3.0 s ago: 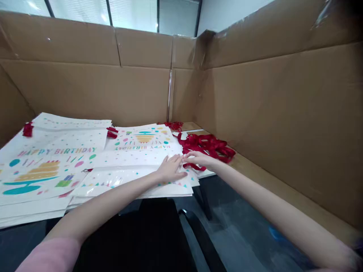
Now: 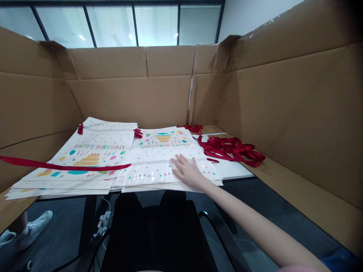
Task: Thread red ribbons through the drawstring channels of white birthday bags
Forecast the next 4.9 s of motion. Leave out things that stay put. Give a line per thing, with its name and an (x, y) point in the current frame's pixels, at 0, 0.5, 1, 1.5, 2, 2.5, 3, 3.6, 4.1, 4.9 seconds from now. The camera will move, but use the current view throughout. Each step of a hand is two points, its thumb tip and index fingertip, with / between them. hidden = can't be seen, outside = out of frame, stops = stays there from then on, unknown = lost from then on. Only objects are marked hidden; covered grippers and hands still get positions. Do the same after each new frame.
white birthday bag: (164, 160) (170, 166) (189, 195) (179, 178) (182, 174) stops
red ribbon: hidden (95, 185) (117, 159) (127, 146) (134, 148) (137, 149) (134, 161) (127, 163) (123, 154) (122, 161)
thin metal threading wire: hidden (100, 111) (114, 106) (126, 101) (122, 106) (125, 107) (108, 128) (122, 133) (126, 125) (123, 135)
right hand: (173, 169)/(172, 159) (180, 182)/(174, 185) (177, 134)/(179, 136) (152, 143)/(153, 146) (137, 146)/(140, 149) (135, 146)/(140, 152) (141, 150)/(146, 153) (143, 149)/(149, 152) (143, 147)/(148, 153) (142, 151)/(148, 156)

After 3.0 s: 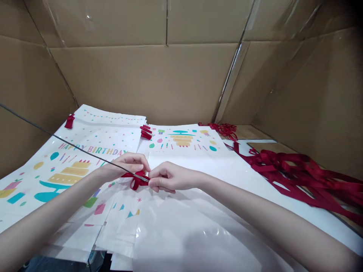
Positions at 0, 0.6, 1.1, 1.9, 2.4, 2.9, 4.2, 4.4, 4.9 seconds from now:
white birthday bag: (213, 208) (213, 208) (213, 208) (213, 208) (213, 208) (213, 208) (209, 192) stops
red ribbon: (137, 180) (128, 179) (121, 167) (120, 170) (122, 178) (121, 180) (118, 192) stops
thin metal threading wire: (74, 145) (113, 148) (124, 127) (119, 143) (116, 144) (114, 145) (105, 153) stops
left hand: (144, 166)/(145, 172) (128, 177)/(134, 175) (115, 154)/(118, 150) (114, 158)/(122, 157) (149, 161)/(149, 167) (149, 159)/(153, 161) (146, 170)/(139, 172) stops
right hand: (149, 183)/(159, 191) (153, 175)/(163, 182) (153, 166)/(160, 175) (151, 171)/(159, 179) (151, 169)/(159, 174) (154, 168)/(156, 170) (153, 171)/(154, 176) stops

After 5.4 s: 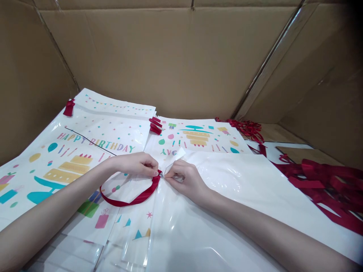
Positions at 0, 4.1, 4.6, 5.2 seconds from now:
white birthday bag: (224, 200) (231, 200) stops
red ribbon: (124, 204) hidden hidden (139, 213)
thin metal threading wire: (109, 152) hidden hidden (95, 158)
right hand: (168, 176)/(169, 182) (168, 171)/(167, 170) (169, 168)/(172, 171) (176, 169)/(174, 175)

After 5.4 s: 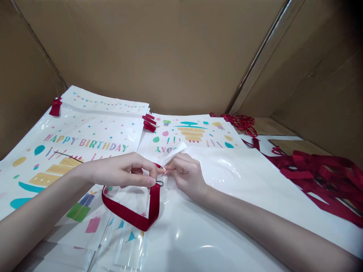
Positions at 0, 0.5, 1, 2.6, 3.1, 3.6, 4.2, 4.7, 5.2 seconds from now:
red ribbon: (129, 216) hidden hidden (128, 212) (127, 212) (127, 209) (126, 209) (127, 211) hidden
thin metal threading wire: (78, 160) hidden hidden (83, 161) (82, 160) (84, 160) (87, 162) (88, 161) hidden
right hand: (170, 167)/(168, 174) (162, 168)/(164, 166) (170, 166)/(167, 172) (172, 169)/(166, 176) (164, 168)/(166, 173) (167, 163)/(168, 170) (160, 170)/(157, 159) (156, 178)/(148, 160) (158, 175)/(155, 168)

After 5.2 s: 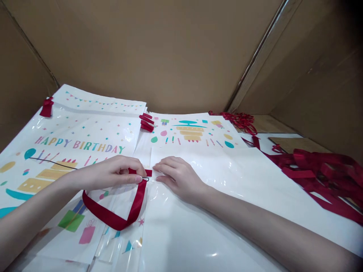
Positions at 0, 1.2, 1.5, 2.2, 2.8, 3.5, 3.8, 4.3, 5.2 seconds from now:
white birthday bag: (227, 196) (197, 185) (197, 186) (199, 183) (202, 184) (201, 184) (201, 185) stops
red ribbon: hidden (106, 210) (107, 207) (110, 204) (112, 208) (111, 199) (112, 202) (116, 205) (117, 203)
thin metal threading wire: hidden (94, 156) (95, 157) (99, 155) (100, 159) (100, 153) (104, 152) (107, 153) (106, 158)
right hand: (156, 177)/(153, 170) (157, 172)/(158, 179) (158, 172)/(159, 179) (156, 172)/(163, 176) (162, 172)/(165, 178) (156, 170)/(163, 174) (154, 171)/(162, 174) (154, 171)/(162, 173) (156, 169)/(164, 173)

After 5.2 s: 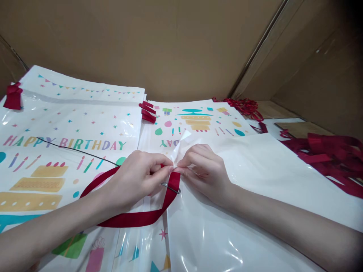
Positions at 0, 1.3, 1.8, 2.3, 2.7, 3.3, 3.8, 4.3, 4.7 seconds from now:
red ribbon: (130, 219) (132, 223) (132, 223) (131, 223) (130, 223) (129, 220) (129, 220) (129, 221) (131, 211)
thin metal threading wire: (107, 160) (109, 157) (109, 159) (112, 156) (112, 156) (113, 154) (113, 155) (113, 154) (105, 156)
left hand: (173, 169)/(174, 181) (171, 173)/(168, 183) (174, 173)/(174, 181) (173, 173)/(169, 183) (175, 172)/(169, 181) (172, 169)/(175, 178) (170, 171)/(173, 180) (168, 170)/(171, 178) (169, 159)/(173, 166)
right hand: (175, 168)/(183, 172) (174, 167)/(179, 171) (175, 169)/(183, 173) (177, 167)/(182, 174) (180, 165)/(183, 175) (178, 168)/(183, 172) (179, 166)/(185, 176) (180, 167)/(185, 175) (186, 163)/(186, 175)

